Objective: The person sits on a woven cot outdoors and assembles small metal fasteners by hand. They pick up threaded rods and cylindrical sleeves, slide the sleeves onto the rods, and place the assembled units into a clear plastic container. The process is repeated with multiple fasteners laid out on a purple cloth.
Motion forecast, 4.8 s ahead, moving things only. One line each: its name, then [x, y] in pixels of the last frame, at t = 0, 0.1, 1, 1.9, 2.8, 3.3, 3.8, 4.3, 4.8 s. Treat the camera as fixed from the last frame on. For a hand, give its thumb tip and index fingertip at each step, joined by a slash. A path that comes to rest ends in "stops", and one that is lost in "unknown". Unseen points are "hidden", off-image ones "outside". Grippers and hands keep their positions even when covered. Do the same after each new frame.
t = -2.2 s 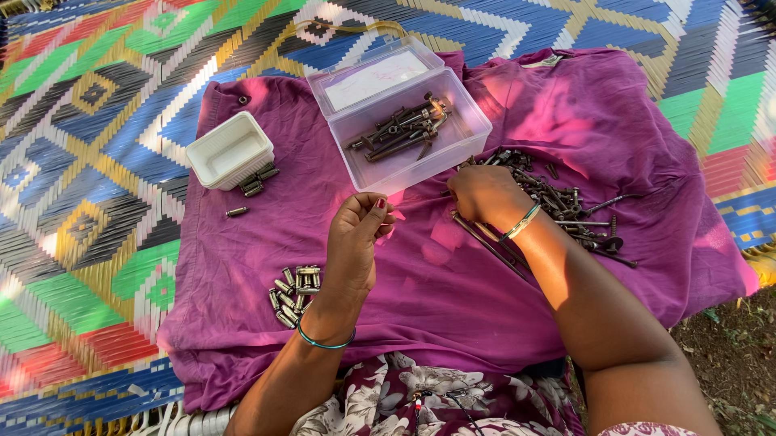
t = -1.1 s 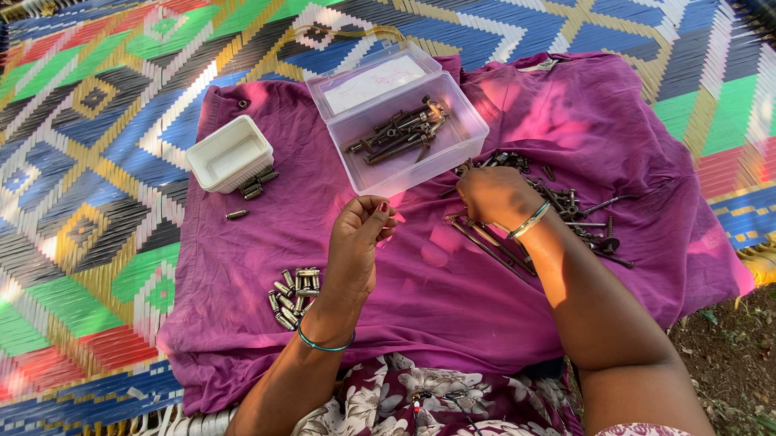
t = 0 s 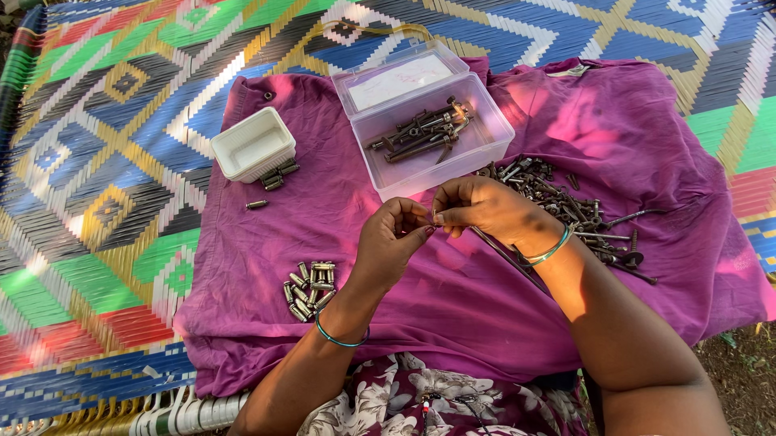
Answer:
left hand: [431, 229]/[427, 212] [431, 227]/[426, 214] [425, 226]/[422, 218] [428, 231]/[432, 217] [427, 228]/[426, 226] [416, 217]/[413, 211] [420, 218]/[416, 214] [419, 219]/[415, 215] [418, 225]/[419, 223]

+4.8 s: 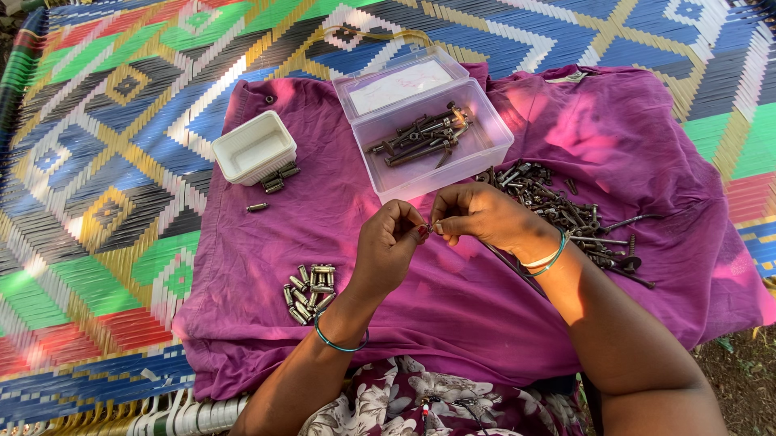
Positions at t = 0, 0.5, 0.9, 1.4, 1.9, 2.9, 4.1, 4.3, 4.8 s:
thin dark threaded bolt: hidden hidden hidden [469, 198] [459, 202] [437, 210] hidden hidden hidden
left hand: [420, 227]/[420, 226] [426, 229]/[420, 221] [426, 226]/[420, 212] [420, 217]/[415, 207] [418, 214]/[416, 207] [432, 229]/[433, 221] [417, 211]/[410, 201] [417, 211]/[413, 202] [419, 215]/[416, 206]
right hand: [438, 228]/[437, 226] [437, 234]/[428, 225] [440, 225]/[439, 221] [474, 178]/[466, 172] [466, 222]/[467, 202] [447, 200]/[440, 189] [462, 178]/[462, 171] [481, 207]/[475, 203] [488, 214]/[477, 200]

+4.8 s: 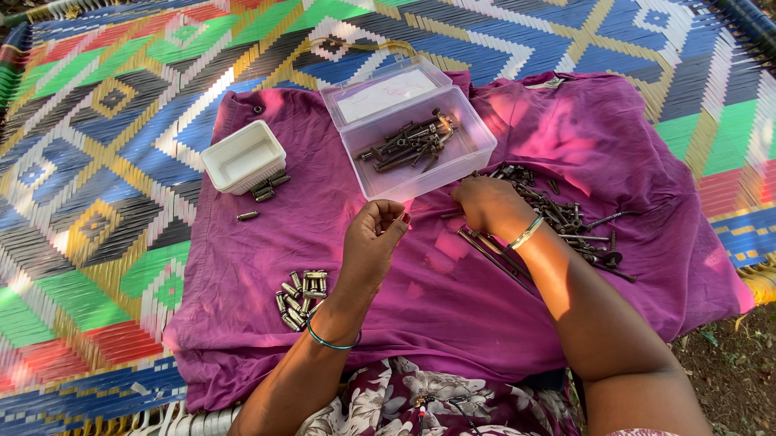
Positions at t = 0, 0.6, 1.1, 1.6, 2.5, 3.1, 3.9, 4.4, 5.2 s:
dark threaded bolt: [453, 214] [421, 219] [417, 223] [399, 204] [414, 208] [428, 171] hidden hidden hidden
left hand: [407, 217]/[405, 209] [419, 228]/[416, 214] [417, 227]/[414, 216] [381, 205]/[381, 203] [397, 212]/[401, 212] [407, 220]/[394, 201] [405, 218]/[394, 201] [409, 221]/[402, 206] [413, 226]/[417, 219]
right hand: [475, 216]/[463, 203] [431, 217]/[427, 210] [424, 224]/[419, 206] [428, 207]/[419, 199] [428, 208]/[420, 192] [437, 187]/[435, 166] [480, 172]/[479, 171] [466, 188]/[471, 183] [430, 223]/[424, 215]

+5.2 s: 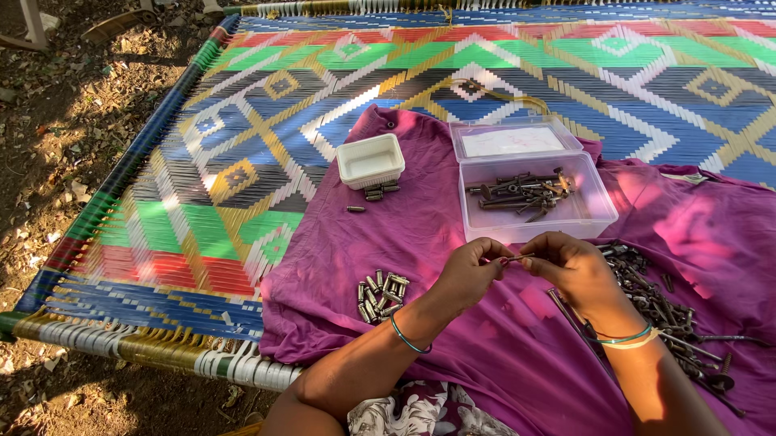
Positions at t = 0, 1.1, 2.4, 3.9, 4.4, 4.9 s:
rusty threaded bolt: hidden [555, 243] [520, 257] [531, 255] [540, 237] hidden
left hand: [506, 263]/[512, 258] [506, 253]/[504, 240] [515, 265]/[501, 247] stops
right hand: [527, 264]/[522, 256] [576, 244]/[570, 238] [540, 258]/[536, 251] [545, 242]/[549, 243] [569, 227]/[568, 227] [575, 221]/[570, 218]

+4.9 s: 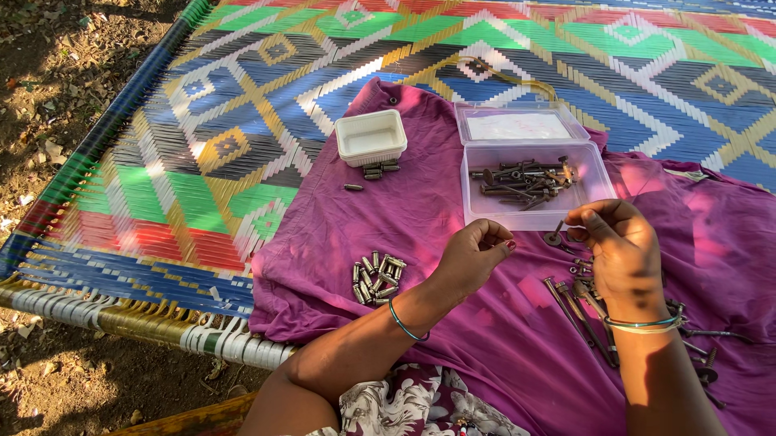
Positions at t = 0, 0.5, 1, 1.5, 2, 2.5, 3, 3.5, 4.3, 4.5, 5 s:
short steel bolt: hidden hidden hidden hidden hidden [530, 266] [521, 271] [522, 272] [523, 268] [521, 265] [513, 245]
left hand: [513, 243]/[511, 239] [514, 244]/[511, 239] [513, 243]/[511, 239] [514, 244]/[511, 241] [515, 245]/[512, 240] [524, 266]/[521, 246] [524, 264]/[520, 247] [524, 263]/[519, 249] [523, 257]/[516, 247] [523, 256]/[514, 248] [510, 239]/[502, 234]
right hand: [589, 212]/[584, 209] [580, 254]/[593, 233] [582, 253]/[586, 231] [588, 249]/[581, 244] [553, 258]/[552, 245] [531, 251]/[530, 243] [521, 252]/[526, 247] [521, 253]/[524, 248] [525, 247]/[522, 245] [525, 248]/[519, 246] [520, 257]/[509, 252]

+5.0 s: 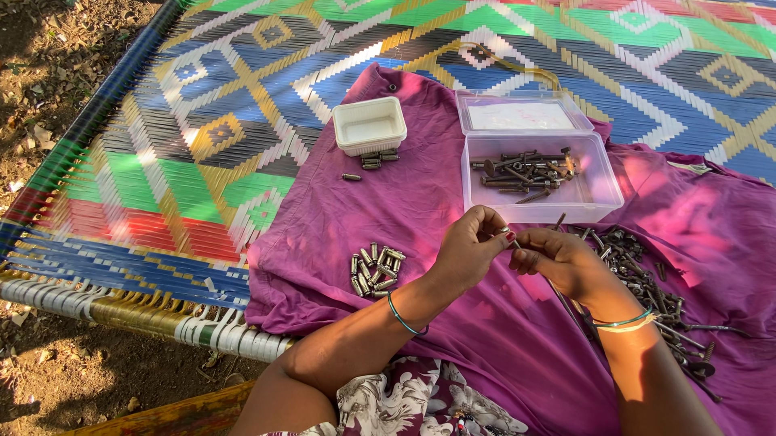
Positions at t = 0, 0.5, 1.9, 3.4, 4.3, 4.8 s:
left hand: [510, 235]/[502, 230] [517, 244]/[508, 235] [506, 228]/[500, 211] [505, 227]/[504, 214] [517, 273]/[513, 258] [372, 391]/[375, 369]
right hand: [520, 253]/[508, 248] [522, 252]/[514, 240] [543, 243]/[539, 233] [632, 212]/[640, 194] [637, 347]/[649, 310] [636, 353]/[637, 327]

